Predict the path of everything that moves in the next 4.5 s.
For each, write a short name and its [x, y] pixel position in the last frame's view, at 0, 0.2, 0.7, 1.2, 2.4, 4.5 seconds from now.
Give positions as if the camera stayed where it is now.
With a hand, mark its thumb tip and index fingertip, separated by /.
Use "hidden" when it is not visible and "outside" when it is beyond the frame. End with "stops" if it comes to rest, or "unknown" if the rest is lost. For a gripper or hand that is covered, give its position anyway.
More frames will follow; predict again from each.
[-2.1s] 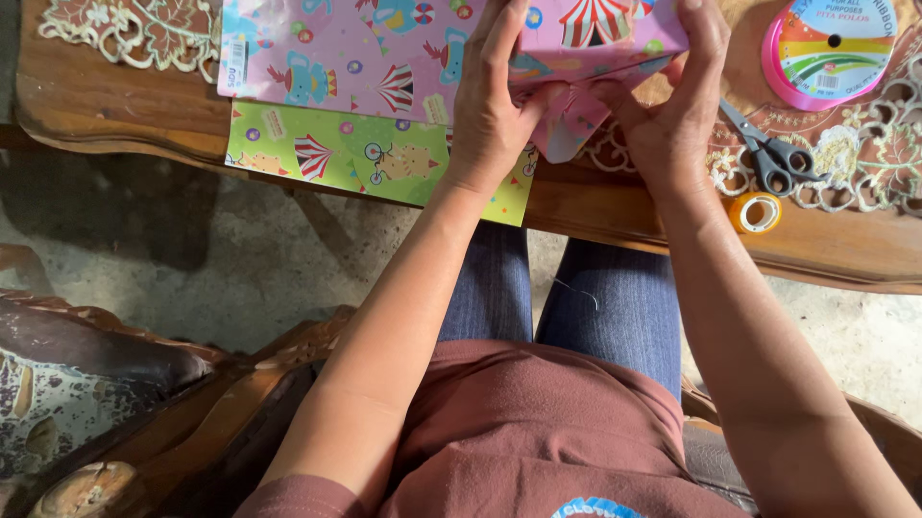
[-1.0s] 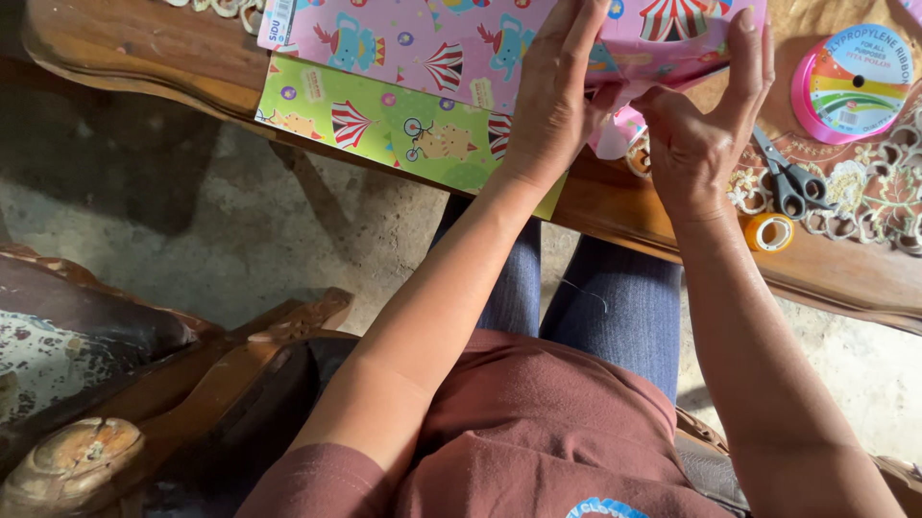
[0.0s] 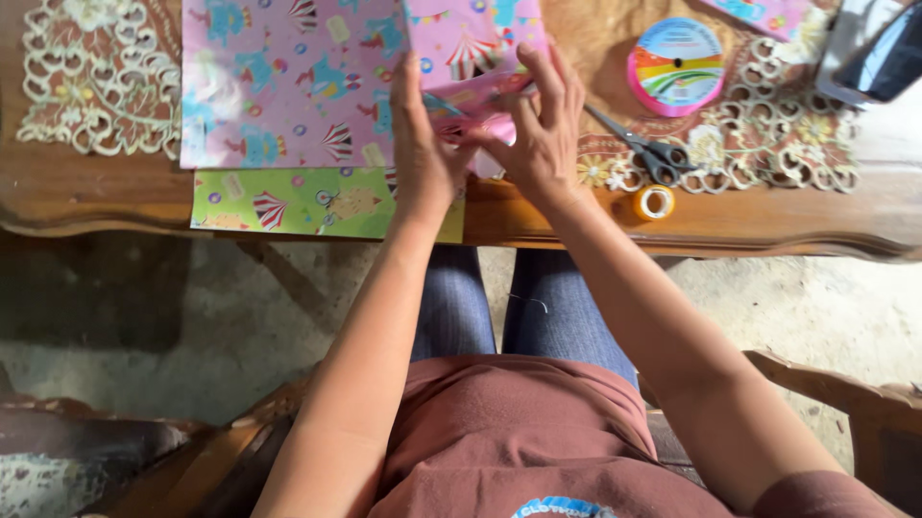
box wrapped in pink circus paper: [473, 55] [480, 54] [484, 65] [484, 65] [484, 65] [513, 82]
small yellow tape roll: [654, 203] [654, 203] [670, 206] [607, 233] [548, 197] [490, 154]
left hand: [493, 126]/[409, 60] [470, 127]/[411, 61] [563, 229]/[571, 202] [581, 229]/[576, 221] [513, 205]/[532, 165] [519, 105]/[564, 52]
right hand: [474, 131]/[505, 106] [585, 144]/[609, 125] [648, 214]/[683, 183] [587, 247]/[614, 207] [526, 198]/[536, 182] [509, 129]/[488, 128]

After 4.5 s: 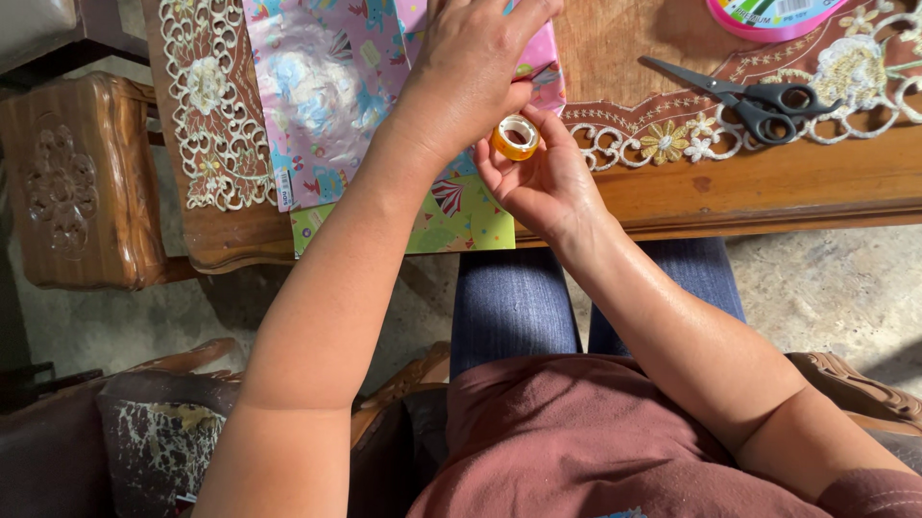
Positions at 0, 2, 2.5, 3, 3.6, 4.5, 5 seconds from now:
box wrapped in pink circus paper: [519, 50] hidden hidden [528, 68] [459, 69] stops
small yellow tape roll: [516, 137] [521, 152] [510, 145] [498, 138] [499, 144] [497, 141] [508, 135]
black-handled scissors: [746, 99] [746, 99] [746, 99] [746, 99] [733, 104] [661, 145] [682, 42]
right hand: [528, 104]/[505, 109] [533, 124]/[519, 126] [478, 136]/[464, 124] [547, 188]/[531, 173] [756, 142]/[782, 102] [699, 142]/[680, 126] [733, 19]/[737, 26]

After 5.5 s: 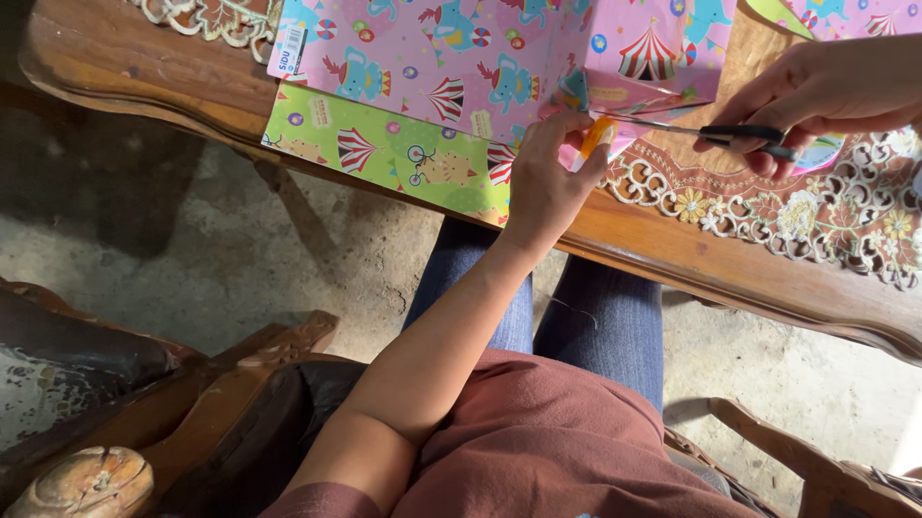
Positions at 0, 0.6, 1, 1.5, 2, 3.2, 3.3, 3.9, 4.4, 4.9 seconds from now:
small yellow tape roll: [596, 137] [550, 178] [551, 188] [611, 227] [634, 275] [741, 212] stops
black-handled scissors: [709, 134] [758, 190] [714, 182] [769, 204] stops
left hand: [604, 149]/[589, 125] [541, 163]/[538, 144] [536, 164]/[538, 149] [576, 208]/[566, 181] [582, 236]/[593, 222] [580, 107]/[610, 17] [588, 107]/[614, 28] [592, 120]/[626, 34] [566, 83]/[625, 68] [574, 88]/[632, 70]
right hand: [739, 137]/[718, 146] [779, 218]/[753, 186] [697, 197]/[705, 169] [600, 210]/[601, 187] [618, 226]/[599, 220] [664, 160]/[697, 126] [643, 150]/[693, 101] [603, 120]/[672, 101] [626, 133]/[698, 92] [617, 174]/[616, 129]

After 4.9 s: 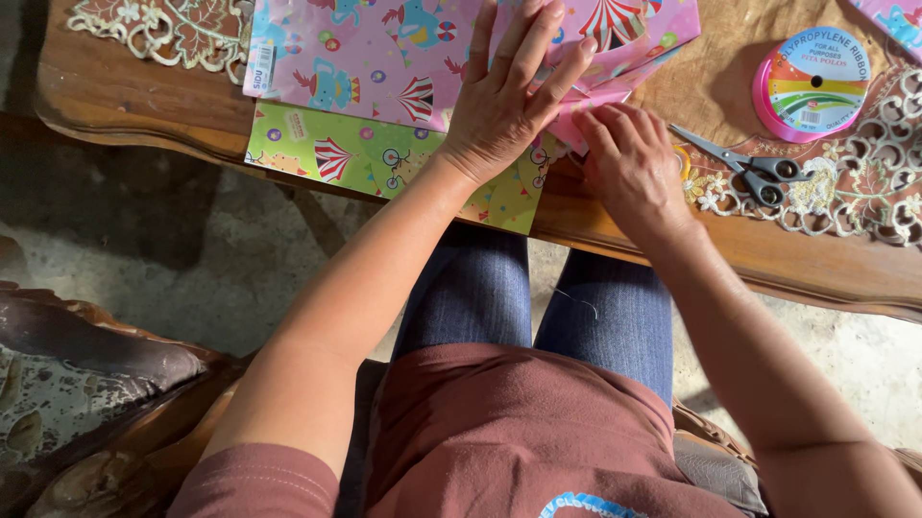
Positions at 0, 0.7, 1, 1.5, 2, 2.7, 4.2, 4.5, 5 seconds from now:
box wrapped in pink circus paper: [617, 32] [610, 27] [603, 21] [593, 5] [584, 9] [551, 37] outside outside outside
left hand: [536, 73]/[579, 48] [570, 100]/[585, 47] [567, 83]/[576, 44] [535, 104]/[538, 103] [506, 178]/[457, 144] outside [593, 151]/[489, 58] [614, 97]/outside [561, 57]/[512, 10]
right hand: [592, 156]/[583, 110] [597, 96]/[612, 93] [704, 25]/[683, 28] [622, 109]/[637, 76] [654, 100]/[655, 62] [570, 192]/[632, 132] [750, 33]/outside [674, 61]/[688, 4] [691, 41]/[703, 1]

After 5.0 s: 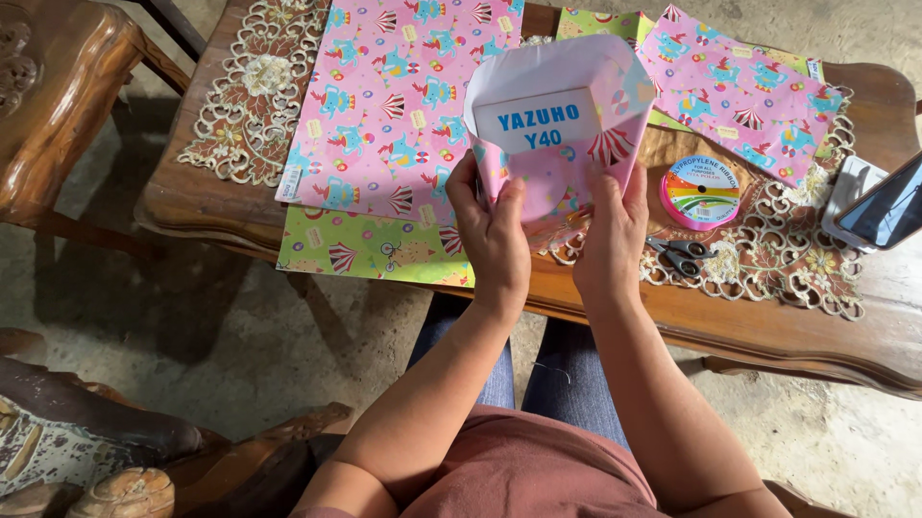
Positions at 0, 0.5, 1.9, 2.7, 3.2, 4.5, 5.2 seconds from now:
box wrapped in pink circus paper: [555, 137] [557, 140] [569, 159] stops
small yellow tape roll: hidden hidden [652, 266] [640, 282] [641, 301] [632, 308] [635, 298]
left hand: [513, 180]/[482, 155] [500, 167]/[480, 142] [647, 280]/[639, 248] [634, 293]/[637, 279] [638, 303]/[628, 287] [628, 300]/[623, 293] [628, 292]/[622, 293]
right hand: [598, 169]/[603, 147] [610, 164]/[600, 143] [656, 287]/[650, 269] [637, 307]/[646, 289] [641, 318]/[634, 302] [630, 333]/[634, 315] [627, 316]/[638, 302]

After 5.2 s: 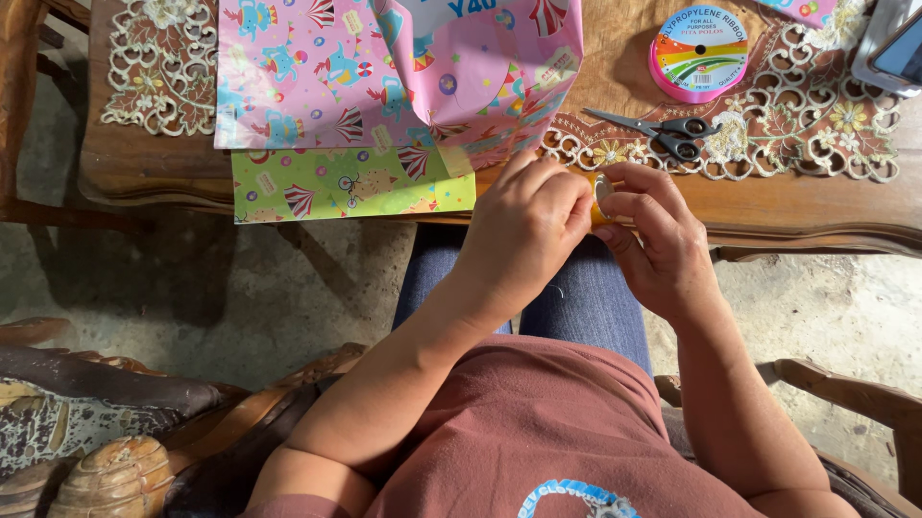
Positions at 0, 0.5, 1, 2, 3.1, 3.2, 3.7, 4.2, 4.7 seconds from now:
box wrapped in pink circus paper: [483, 58] [483, 58] [483, 58] [483, 58] [483, 58] [483, 58] [454, 24] [475, 58] [475, 70]
small yellow tape roll: [599, 201] [596, 208] [595, 216] [596, 147] [587, 170] [589, 140] outside [426, 23] [406, 32]
left hand: [587, 196]/[579, 198] [581, 198]/[569, 194] [569, 203]/[595, 176] [537, 173]/[522, 168] [517, 191]/[510, 188] [504, 177]/[498, 171] [467, 84]/[365, 58] [402, 67]/[395, 66] [397, 63]/[396, 65]
right hand: [594, 224]/[604, 206] [598, 227]/[599, 216] [633, 223]/[608, 219] [587, 174]/[601, 131] [542, 182]/[540, 162] [539, 161]/[537, 137] [494, 40]/[487, 28] [423, 62]/[428, 51] [401, 57]/[390, 51]

